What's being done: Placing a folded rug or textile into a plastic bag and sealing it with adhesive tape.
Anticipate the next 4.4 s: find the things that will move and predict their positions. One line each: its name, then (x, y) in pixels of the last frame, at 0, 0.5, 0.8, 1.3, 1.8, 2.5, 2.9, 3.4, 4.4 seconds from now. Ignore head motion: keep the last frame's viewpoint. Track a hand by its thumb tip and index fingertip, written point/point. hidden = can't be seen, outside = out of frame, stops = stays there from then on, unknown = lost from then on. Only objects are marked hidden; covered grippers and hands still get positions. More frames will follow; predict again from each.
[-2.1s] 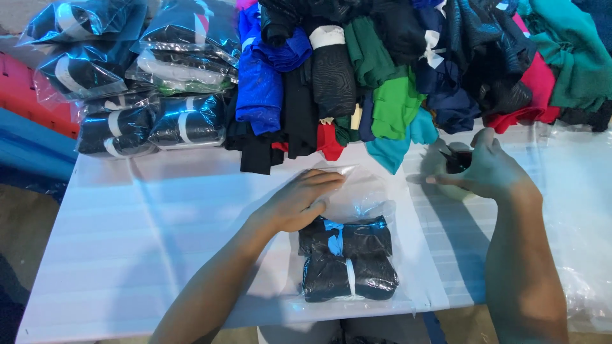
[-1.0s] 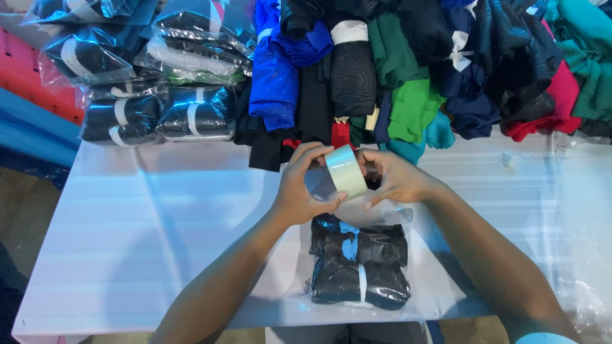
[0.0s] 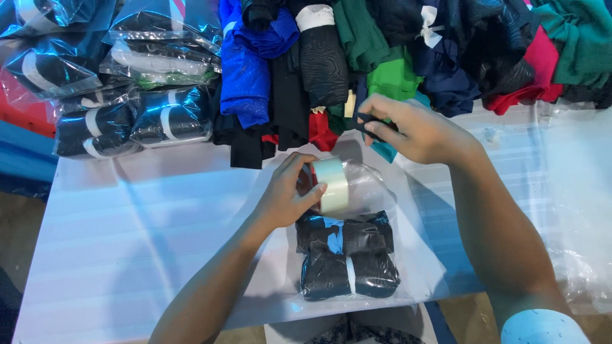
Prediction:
small dark thread snips: (375, 125) (368, 119) (340, 147) (333, 151) (350, 164) (344, 146) (341, 145) (341, 149) (368, 114)
left hand: (323, 184)/(319, 163) (324, 182)/(316, 149) (324, 185)/(315, 152) (332, 192)/(314, 142) (333, 186)/(313, 135) (334, 188)/(313, 134) (337, 190)/(312, 128) (334, 190)/(300, 120) (341, 200)/(306, 131)
right hand: (370, 125)/(363, 127) (348, 139)/(352, 131) (325, 161)/(331, 156) (317, 158)/(333, 157) (325, 166)/(340, 167) (320, 144)/(329, 151) (320, 143)/(327, 147) (315, 142)/(326, 143) (345, 115)/(347, 111)

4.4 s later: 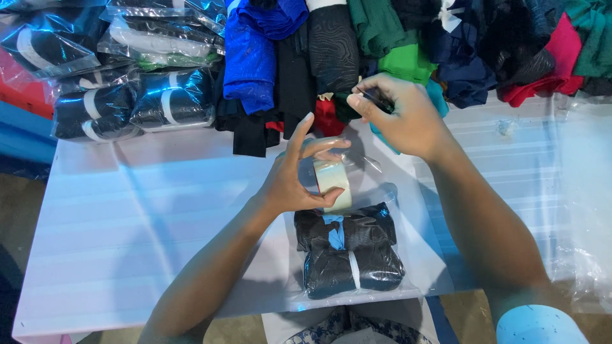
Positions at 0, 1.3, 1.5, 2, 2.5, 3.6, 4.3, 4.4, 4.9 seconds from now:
small dark thread snips: (377, 99) (369, 149) (369, 151) (364, 154) (361, 154) (354, 157) (353, 154) (359, 148) (358, 143)
left hand: (346, 190)/(311, 116) (352, 189)/(341, 141) (352, 192)/(342, 145) (348, 193)/(336, 140) (347, 193)/(333, 140) (347, 192)/(335, 140) (352, 191)/(328, 131) (352, 190)/(319, 126) (346, 187)/(313, 133)
right hand: (353, 100)/(354, 95) (368, 158)/(366, 158) (368, 161)/(364, 160) (365, 159)/(365, 166) (367, 161)/(366, 165) (363, 166)/(357, 167) (357, 164)/(356, 174) (366, 157)/(370, 165) (349, 195)/(355, 147)

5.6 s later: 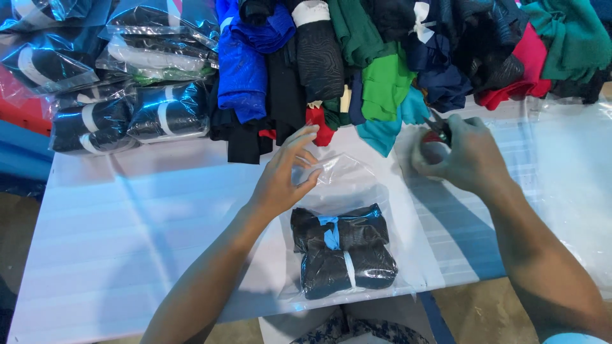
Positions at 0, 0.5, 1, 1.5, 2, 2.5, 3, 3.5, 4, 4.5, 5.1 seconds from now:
roll of clear packing tape: (432, 155) (463, 157) (479, 154) stops
small dark thread snips: (441, 128) (477, 143) (488, 149) stops
left hand: (321, 173)/(317, 136) (309, 170)/(316, 149) (303, 172)/(307, 144) (297, 175)/(302, 146) (298, 168)/(307, 146) (309, 159)/(312, 140) (309, 165)/(314, 124) (309, 166)/(323, 130) (306, 163)/(318, 134) (304, 164)/(308, 125) (306, 167)/(323, 135)
right hand: (419, 157)/(445, 145) (455, 149)/(479, 144) (432, 142)/(450, 121) (340, 158)/(332, 149) (345, 162)/(339, 156) (346, 161)/(342, 158) (346, 161)/(344, 160) (352, 161)/(354, 168) (344, 165)/(346, 165) (346, 162)/(347, 160) (355, 160)/(358, 165)

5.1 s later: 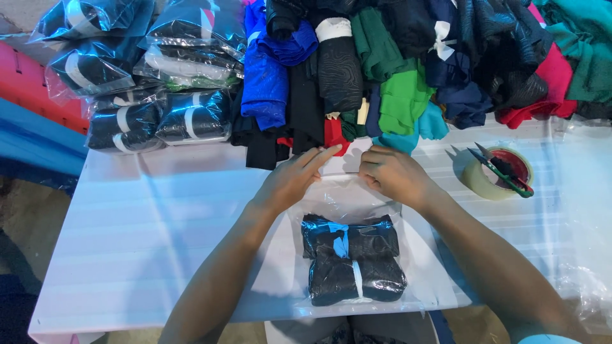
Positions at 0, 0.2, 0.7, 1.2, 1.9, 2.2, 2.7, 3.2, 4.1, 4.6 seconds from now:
left hand: (321, 177)/(339, 146) (322, 177)/(341, 150) (320, 178)/(328, 148) (314, 177)/(320, 137) (317, 185)/(321, 132) (316, 186)/(327, 141) (315, 190)/(327, 167) (316, 184)/(324, 150) (321, 186)/(330, 146) (314, 187)/(322, 155)
right hand: (369, 173)/(372, 178) (371, 175)/(372, 181) (361, 183)/(367, 184) (359, 176)/(362, 174) (371, 180)/(371, 179) (375, 180)/(377, 186) (371, 188)/(374, 193) (370, 182)/(368, 179) (371, 184)/(373, 182) (370, 176)/(374, 182)

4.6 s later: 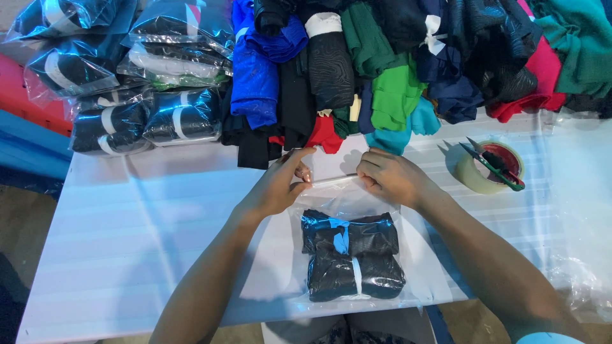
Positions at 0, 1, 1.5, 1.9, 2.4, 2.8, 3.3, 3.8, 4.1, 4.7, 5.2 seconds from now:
left hand: (307, 186)/(315, 152) (308, 187)/(328, 147) (302, 187)/(316, 143) (312, 190)/(324, 147) (310, 186)/(333, 154) (311, 190)/(327, 157) (305, 189)/(310, 153) (306, 191)/(313, 161) (306, 193)/(316, 171) (302, 197)/(307, 174) (300, 196)/(308, 165)
right hand: (363, 173)/(367, 179) (368, 189)/(367, 193) (365, 187)/(362, 186) (365, 189)/(367, 191) (371, 183)/(368, 184) (369, 182)/(367, 181) (371, 179)/(368, 178) (377, 186)/(374, 189) (374, 186)/(373, 187) (374, 182)/(370, 179) (375, 183)/(372, 182)

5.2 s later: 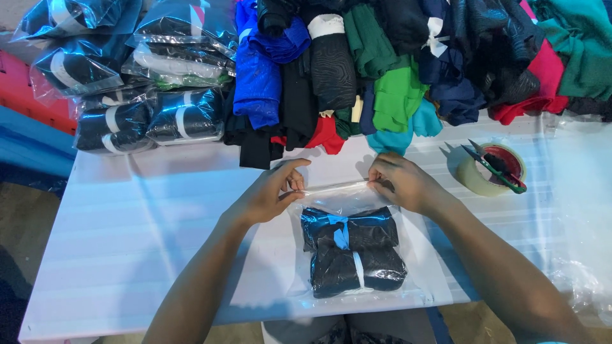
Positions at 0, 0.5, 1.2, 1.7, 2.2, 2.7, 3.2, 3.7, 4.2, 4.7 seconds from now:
left hand: (301, 196)/(310, 165) (298, 185)/(303, 177) (297, 189)/(303, 180) (298, 194)/(303, 165) (297, 197)/(302, 186) (296, 191)/(303, 181) (296, 193)/(299, 183) (297, 195)/(298, 187) (294, 203)/(295, 198) (292, 202)/(299, 179)
right hand: (376, 184)/(373, 183) (379, 189)/(380, 192) (380, 192)/(377, 194) (381, 193)/(379, 195) (387, 195)/(383, 192) (388, 190)/(384, 195) (383, 192)/(387, 197) (382, 194)/(383, 191) (385, 198)/(386, 200) (389, 197)/(386, 201)

